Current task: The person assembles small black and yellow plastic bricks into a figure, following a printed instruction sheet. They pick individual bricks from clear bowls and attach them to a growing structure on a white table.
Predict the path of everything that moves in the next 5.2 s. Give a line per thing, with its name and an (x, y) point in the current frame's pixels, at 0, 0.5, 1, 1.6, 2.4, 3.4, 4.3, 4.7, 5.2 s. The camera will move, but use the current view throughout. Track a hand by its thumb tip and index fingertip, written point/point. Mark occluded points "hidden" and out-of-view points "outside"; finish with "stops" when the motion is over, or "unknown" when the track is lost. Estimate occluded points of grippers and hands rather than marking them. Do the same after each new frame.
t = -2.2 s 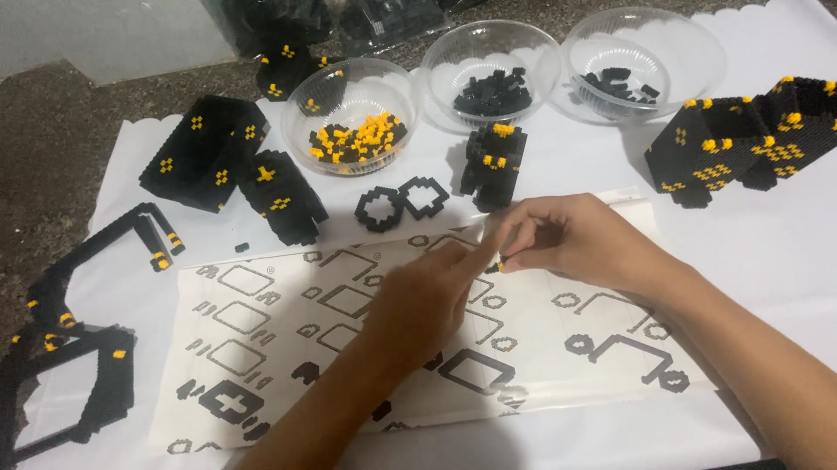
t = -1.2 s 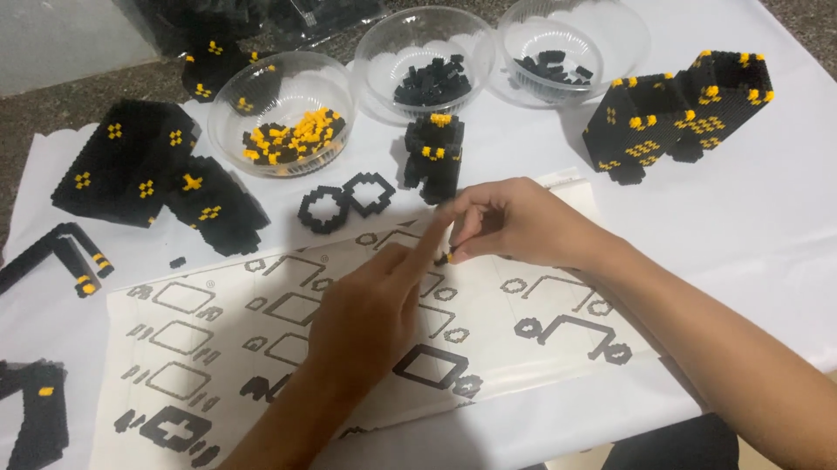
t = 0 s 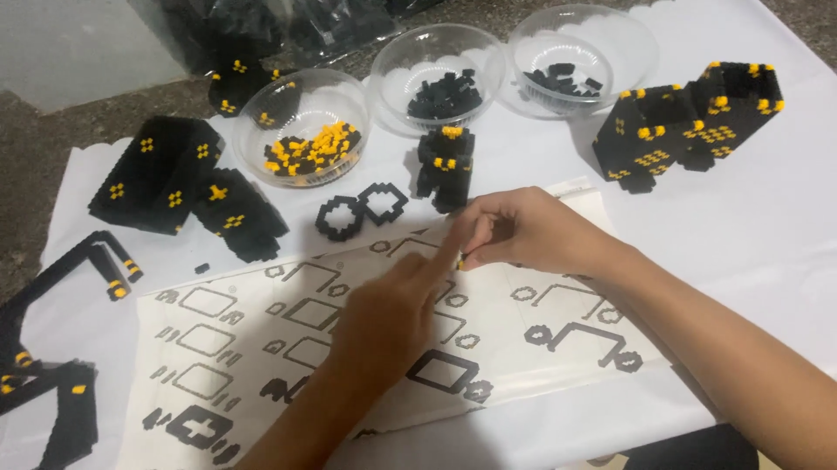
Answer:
small black and yellow brick assembly: (460, 265) (461, 264) (456, 265) (457, 265) (461, 265) (442, 259) (445, 254) (450, 233) (450, 233)
left hand: (437, 285)/(463, 231) (436, 288)/(466, 233) (429, 286)/(455, 227) (432, 285)/(459, 222) (441, 281)/(467, 226) (406, 249)/(407, 217) (431, 252)/(423, 215) (424, 239)/(411, 205) (439, 249)/(421, 206)
right hand: (465, 267)/(453, 245) (460, 269)/(450, 245) (464, 268)/(455, 242) (462, 271)/(453, 246) (463, 271)/(456, 254) (466, 264)/(444, 215) (466, 258)/(445, 217) (462, 255)/(449, 226) (462, 253)/(451, 230)

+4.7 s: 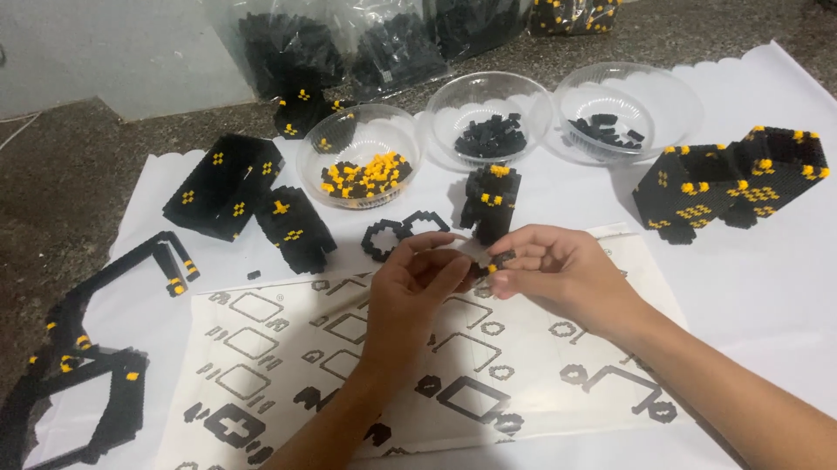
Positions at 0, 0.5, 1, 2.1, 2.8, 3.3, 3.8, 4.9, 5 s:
small black and yellow brick assembly: (492, 265) (491, 265) (490, 260) (621, 168) (621, 173) (581, 170) (524, 220) (517, 241) (517, 241)
small black brick: hidden hidden hidden hidden hidden (591, 150) (499, 228) (492, 234) (492, 234)
left hand: (468, 268)/(457, 235) (481, 280)/(467, 237) (484, 280)/(470, 243) (595, 117)/(623, 123) (621, 120)/(640, 113) (592, 140)/(597, 135) (485, 242)/(489, 222) stops
right hand: (501, 287)/(490, 258) (501, 285)/(492, 262) (497, 269)/(496, 272) (630, 167)/(616, 174) (629, 170)/(618, 180) (575, 181)/(574, 192) (519, 230)/(506, 228) (512, 251)/(495, 247) (511, 252)/(494, 247)

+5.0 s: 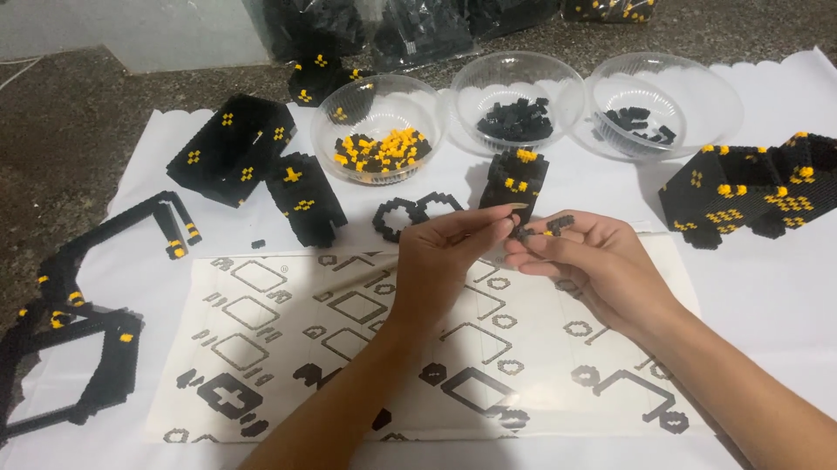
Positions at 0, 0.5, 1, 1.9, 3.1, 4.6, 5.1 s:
small black and yellow brick assembly: (541, 230) (540, 232) (541, 232) (542, 239) (511, 272) stops
white plastic stick tool: (370, 274) (370, 274) (370, 274) hidden hidden (512, 262) (519, 250)
small black brick: (515, 221) (513, 221) (515, 225) (521, 237) (503, 263) hidden hidden
left hand: (509, 227)/(507, 206) (508, 225)/(506, 206) (508, 226)/(506, 207) (510, 231)/(516, 216) (427, 293)/(410, 260) (490, 279)/(508, 252) (496, 268)/(514, 243)
right hand: (533, 241)/(515, 235) (532, 241)/(514, 234) (529, 243)/(512, 237) (528, 252)/(515, 241) (519, 285)/(521, 268) (522, 285)/(507, 256) (521, 287)/(511, 261)

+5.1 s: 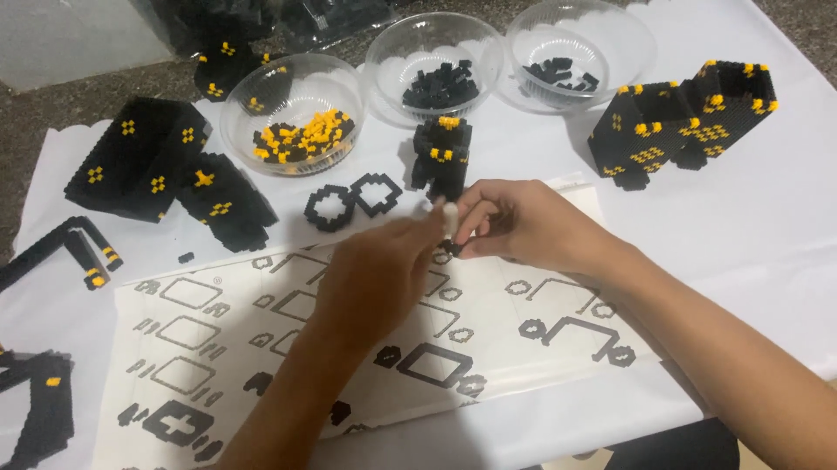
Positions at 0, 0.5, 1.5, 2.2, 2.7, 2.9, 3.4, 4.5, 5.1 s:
small black and yellow brick assembly: (452, 247) (453, 247) (456, 248) (466, 249) (483, 244) (480, 243) (473, 240) (459, 246) (447, 256)
white plastic stick tool: (450, 221) (447, 228) (458, 218) (449, 223) (474, 225) (486, 228) (465, 224) (448, 228) hidden
left hand: (433, 243)/(448, 214) (435, 250)/(445, 225) (442, 236)/(452, 217) (440, 244)/(449, 217) (463, 250)/(475, 220) (475, 260)/(486, 233) (451, 248)/(455, 225) (441, 243)/(443, 232) (370, 246)/(380, 220)
right hand: (462, 257)/(450, 233) (461, 257)/(447, 228) (464, 264)/(445, 214) (477, 259)/(451, 221) (490, 247)/(458, 217) (491, 244)/(455, 212) (483, 248)/(454, 215) (479, 246)/(453, 228) (475, 250)/(446, 228)

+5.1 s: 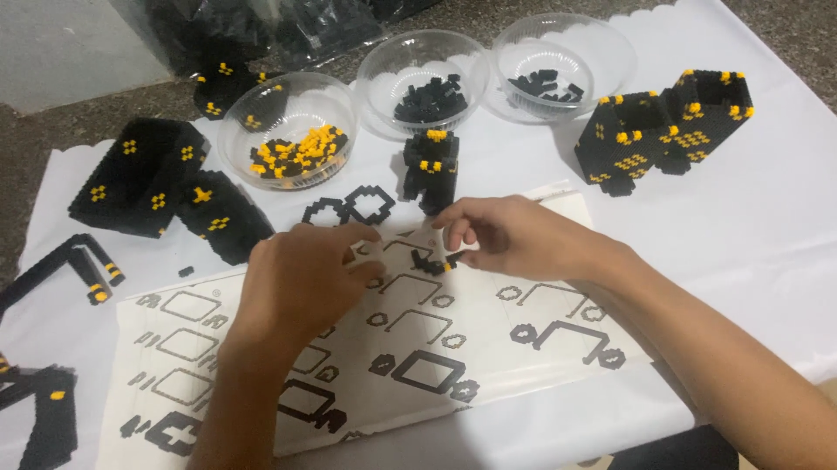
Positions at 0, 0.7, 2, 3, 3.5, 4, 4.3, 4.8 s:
small black and yellow brick assembly: (437, 264) (431, 258) (424, 219) (334, 58) (324, 1) (353, 32) (354, 29) (363, 31)
small black brick: (417, 257) (408, 252) (397, 207) (309, 47) outside (331, 16) (332, 14) (345, 16)
left hand: (361, 255)/(371, 230) (424, 259)/(408, 223) (410, 227)/(406, 206) (333, 58)/(334, 53) outside (344, 21)/(346, 24) (345, 19)/(348, 24) (356, 18)/(358, 20)
right hand: (464, 257)/(435, 236) (451, 270)/(433, 249) (460, 208)/(438, 217) (491, 26)/(490, 28) outside (450, 101)/(435, 91) (440, 102)/(428, 97) outside

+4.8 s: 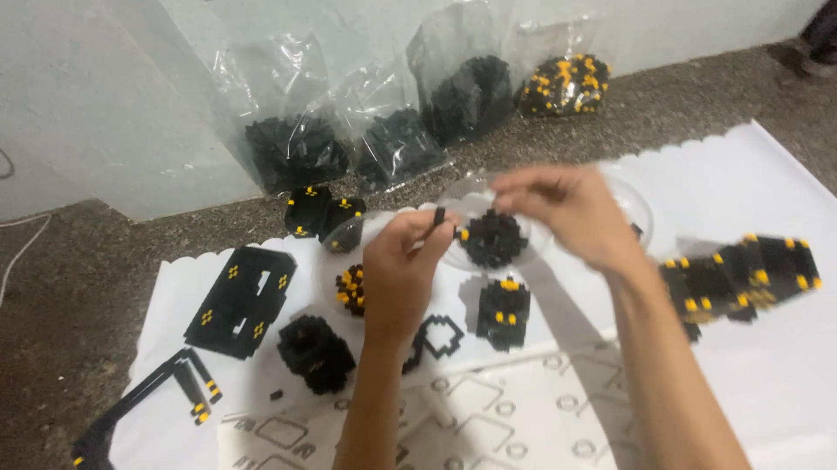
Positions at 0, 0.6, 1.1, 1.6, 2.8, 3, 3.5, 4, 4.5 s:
small black and yellow brick assembly: (455, 228) (590, 425) (523, 416) (527, 414) (520, 417) stops
left hand: (450, 222)/(449, 217) (591, 405)/(588, 346) (507, 391)/(518, 369) (520, 389)/(525, 362) (530, 392)/(525, 373) stops
right hand: (500, 199)/(490, 184) (565, 430)/(544, 415) (542, 405)/(526, 390) (543, 395)/(521, 376) (550, 387)/(532, 358) stops

